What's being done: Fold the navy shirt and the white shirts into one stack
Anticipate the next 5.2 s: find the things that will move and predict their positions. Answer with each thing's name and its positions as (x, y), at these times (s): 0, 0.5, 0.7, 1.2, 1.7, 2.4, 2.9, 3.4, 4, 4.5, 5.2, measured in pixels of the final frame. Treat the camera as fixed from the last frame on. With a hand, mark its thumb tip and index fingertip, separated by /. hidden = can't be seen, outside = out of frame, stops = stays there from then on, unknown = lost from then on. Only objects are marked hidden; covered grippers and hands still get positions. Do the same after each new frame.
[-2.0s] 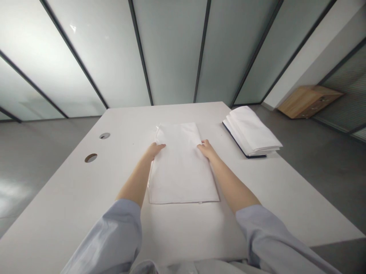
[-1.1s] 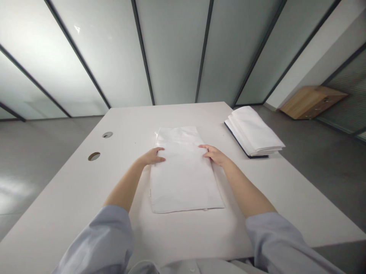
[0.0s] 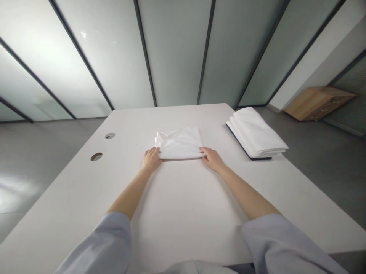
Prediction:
white shirt: (180, 145) (181, 147) (181, 147) (179, 152) (176, 152) (186, 145) (182, 148) (183, 147) (183, 150) stops
left hand: (159, 161)/(162, 152) (160, 163)/(163, 154) (164, 164)/(164, 155) (178, 156)/(176, 148) (157, 142)/(158, 142) (167, 161)/(165, 146) (163, 153)/(162, 149) (164, 154)/(162, 151) (161, 148)/(160, 152) (160, 152)/(155, 143) (181, 148)/(180, 146)
right hand: (204, 158)/(198, 151) (205, 159)/(199, 153) (206, 159)/(200, 153) (201, 165)/(192, 157) (200, 164)/(193, 157) (208, 150)/(213, 148) (201, 162)/(202, 150) (203, 157)/(202, 154) (206, 147)/(210, 156) (206, 152)/(208, 147) (188, 147)/(187, 146)

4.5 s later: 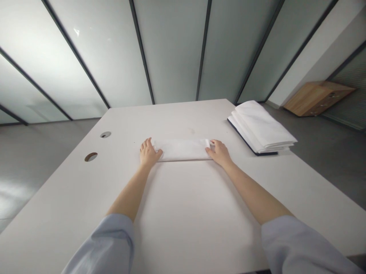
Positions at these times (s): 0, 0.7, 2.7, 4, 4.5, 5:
white shirt: (182, 150) (184, 150) (185, 155) (271, 114) (260, 121) (262, 121)
left hand: (159, 150)/(153, 140) (181, 145)/(179, 143) (152, 142)/(153, 146) (153, 143)/(153, 146) (155, 144)/(154, 147) (156, 145)/(155, 146)
right hand: (208, 148)/(209, 143) (188, 144)/(187, 143) (183, 154)/(191, 150) (279, 97)/(287, 101) (267, 115)/(271, 119) (262, 114)/(274, 113)

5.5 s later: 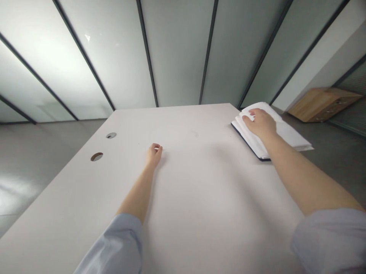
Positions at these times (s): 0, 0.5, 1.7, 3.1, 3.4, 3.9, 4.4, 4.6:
right hand: (244, 116)/(247, 113) (201, 151)/(201, 146) (193, 157)/(199, 147) unknown

